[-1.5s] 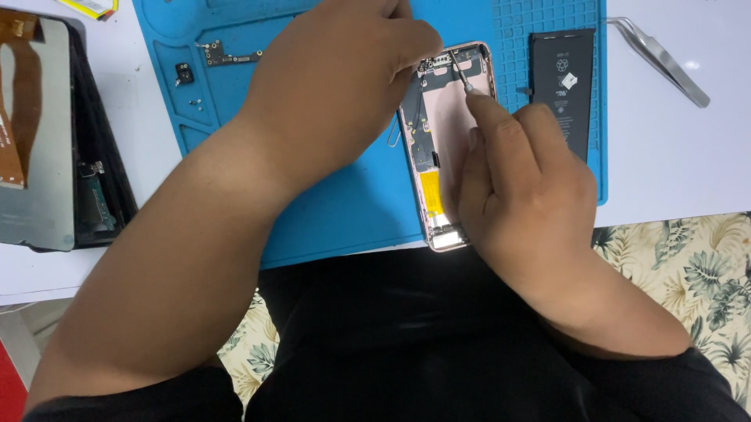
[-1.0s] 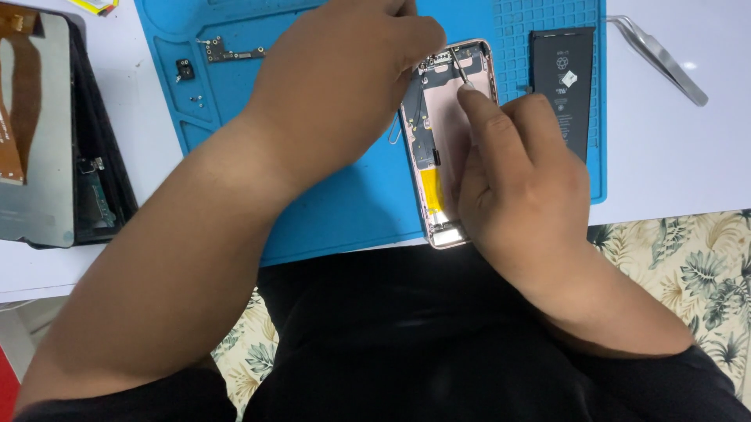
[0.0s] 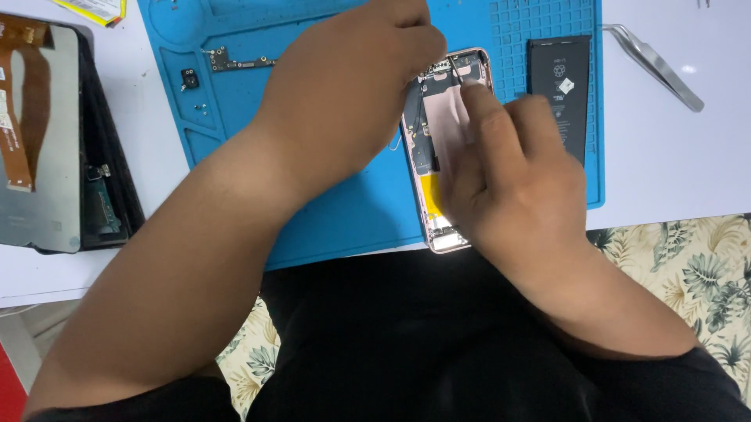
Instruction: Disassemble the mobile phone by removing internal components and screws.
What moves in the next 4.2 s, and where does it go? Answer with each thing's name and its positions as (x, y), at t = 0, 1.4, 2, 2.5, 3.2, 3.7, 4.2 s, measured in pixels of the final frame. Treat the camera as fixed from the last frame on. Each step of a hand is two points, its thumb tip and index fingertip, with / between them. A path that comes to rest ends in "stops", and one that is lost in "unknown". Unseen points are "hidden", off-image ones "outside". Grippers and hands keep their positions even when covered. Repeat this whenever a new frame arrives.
silver screwdriver with red cap: (461, 82) (469, 97) (478, 108) (475, 100) (478, 106) (477, 106) (471, 102)
left hand: (385, 72)/(401, 86) (402, 65)/(410, 80) (400, 62)/(413, 80) (412, 62)/(429, 66) (411, 61)/(422, 69) (407, 63)/(420, 70) (405, 64)/(417, 77)
right hand: (483, 139)/(468, 91) (461, 129)/(457, 104) (460, 126)/(453, 114) (474, 129)/(463, 109) (499, 130)/(472, 123) (460, 121)/(466, 123) (447, 123)/(459, 106)

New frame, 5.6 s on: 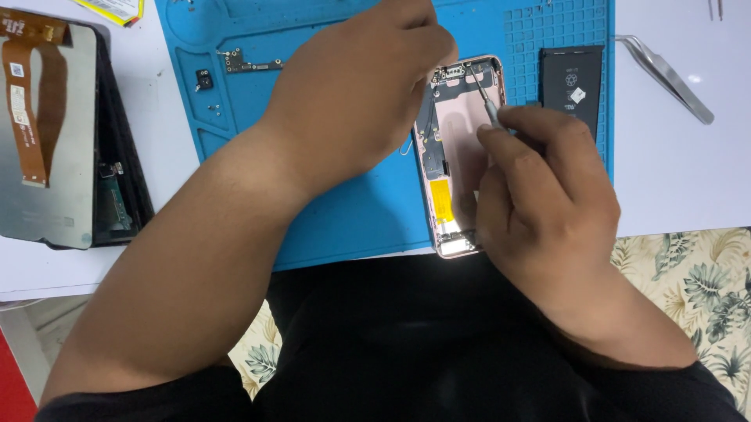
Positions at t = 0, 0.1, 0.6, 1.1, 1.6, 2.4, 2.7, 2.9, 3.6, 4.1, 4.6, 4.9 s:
silver screwdriver with red cap: (493, 115) (495, 117) (497, 131) (565, 114) (579, 1) outside outside outside (509, 101) outside outside outside
rose-gold phone housing: (465, 157) (465, 158) (464, 158) (466, 156) (466, 159) (457, 161) (454, 158) (453, 157) (457, 148) (461, 141) stops
left hand: (417, 69)/(426, 79) (417, 69)/(426, 79) (457, 81)/(460, 73) (441, 46)/(432, 59) (433, 67)/(436, 56) (424, 84)/(424, 75) (452, 101)/(444, 86) (465, 100)/(446, 96) (498, 95)/(447, 145) (478, 80)/(512, 43) (451, 17)/outside (450, 20)/(463, 4)
right hand: (517, 143)/(487, 133) (526, 149)/(490, 134) (520, 156)/(492, 146) (577, 127)/(577, 135) outside (529, 17)/outside (544, 8)/outside (549, 15)/outside (476, 119)/(496, 101) (548, 8)/(557, 27) outside outside

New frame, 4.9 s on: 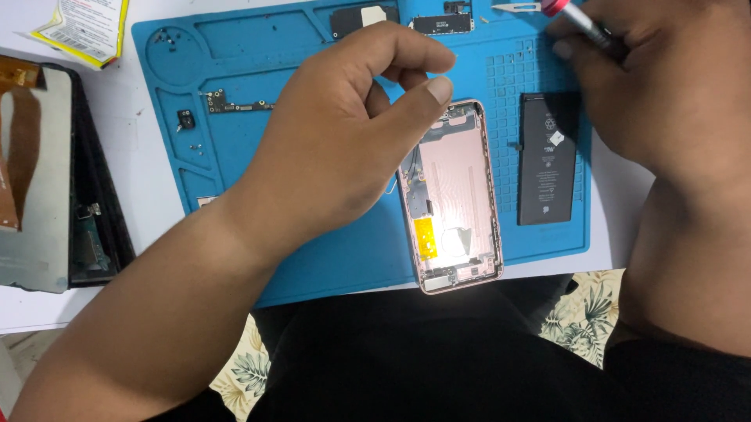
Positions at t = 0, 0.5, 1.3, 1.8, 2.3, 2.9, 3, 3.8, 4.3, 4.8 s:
silver screwdriver with red cap: (586, 26) (628, 43) (534, 110) (475, 180) (459, 155) stops
left hand: (439, 87)/(452, 64) (406, 103)/(403, 115) (393, 112)/(382, 139) (405, 110)/(405, 114) (403, 105)/(400, 120) (409, 106)/(411, 116) stops
right hand: (570, 36)/(564, 31) (702, 40)/(643, 17) (497, 130)/(559, 90) (495, 203)/(481, 169) (485, 188)/(470, 153) stops

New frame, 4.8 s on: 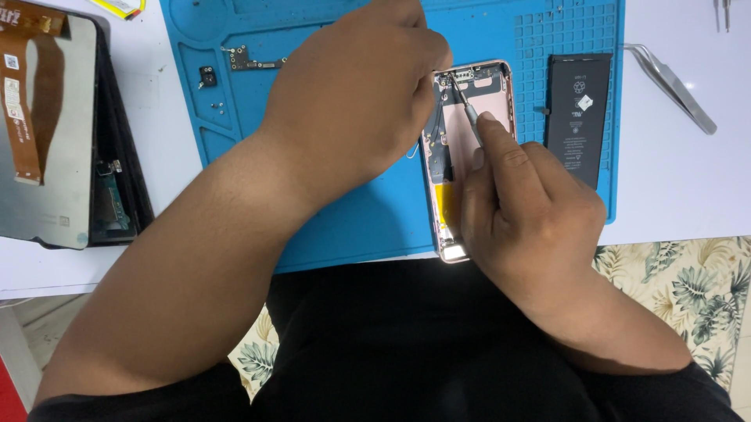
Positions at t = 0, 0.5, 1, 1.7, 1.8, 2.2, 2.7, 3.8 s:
silver screwdriver with red cap: (474, 121) (465, 110) (465, 106) (468, 110) (475, 119) (476, 120) (481, 125) (486, 131)
left hand: (429, 70)/(430, 80) (417, 80)/(418, 96) (416, 79)/(416, 98) (424, 79)/(434, 85) (427, 78)/(434, 84) (427, 77)/(437, 81) (430, 73)/(440, 75) (434, 70)/(447, 65)
right hand: (498, 153)/(482, 123) (468, 141)/(476, 111) (484, 148)/(473, 113) (478, 144)/(470, 119) (494, 152)/(465, 129) (496, 159)/(467, 131) (478, 145)/(472, 144) (509, 158)/(477, 149)

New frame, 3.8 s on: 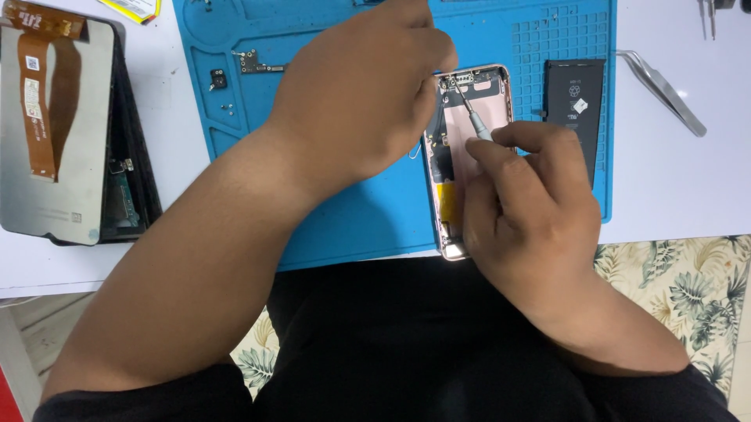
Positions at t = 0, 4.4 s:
rose-gold phone housing: (464, 163) (480, 146)
left hand: (432, 72)/(445, 68) (447, 146)/(441, 154)
right hand: (505, 156)/(474, 148) outside

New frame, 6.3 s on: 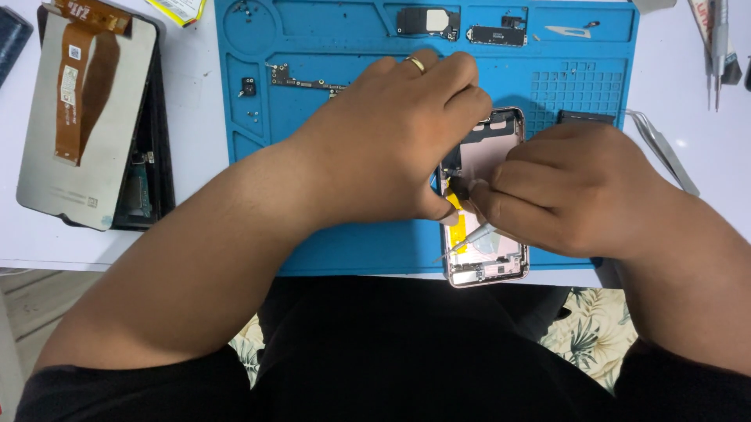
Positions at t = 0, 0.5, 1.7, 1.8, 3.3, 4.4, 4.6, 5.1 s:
silver screwdriver with red cap: (482, 232) (484, 231) (465, 207) (465, 207) (533, 204) (540, 130) (534, 134) (525, 158)
rose-gold phone housing: (482, 197) (484, 198) (479, 206) (479, 206) (483, 209) (496, 214) stops
black charging-port flex cable: (454, 175) (456, 176) (453, 165) (452, 165) (476, 170) (489, 153) (484, 156) (473, 179)
left hand: (446, 211)/(468, 127) (446, 212)/(465, 129) (430, 188)/(455, 132) (431, 187)/(456, 131) (429, 127)/(425, 157) (444, 165)/(426, 189) (433, 165)/(429, 187) (434, 171)/(426, 177)
right hand: (475, 185)/(499, 195) (477, 186)/(491, 190) (462, 180)/(475, 174) (463, 176)/(476, 173) (511, 187)/(496, 171) (511, 174)/(523, 127) (515, 166)/(523, 131) (522, 167)/(531, 140)

